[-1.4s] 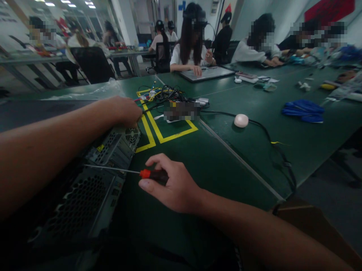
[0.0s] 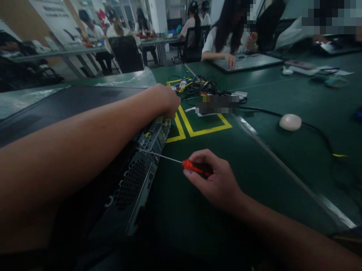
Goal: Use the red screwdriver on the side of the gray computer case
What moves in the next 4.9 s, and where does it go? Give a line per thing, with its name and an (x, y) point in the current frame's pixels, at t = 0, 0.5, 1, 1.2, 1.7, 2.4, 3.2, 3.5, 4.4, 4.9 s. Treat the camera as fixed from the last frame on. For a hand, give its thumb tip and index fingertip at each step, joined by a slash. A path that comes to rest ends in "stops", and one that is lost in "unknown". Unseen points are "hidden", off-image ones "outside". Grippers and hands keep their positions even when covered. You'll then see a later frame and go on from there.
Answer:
left hand: (172, 118)/(176, 109) (174, 118)/(172, 110) (174, 117)/(171, 110) (173, 118)/(171, 111) (174, 118)/(172, 110) (174, 117)/(171, 112) stops

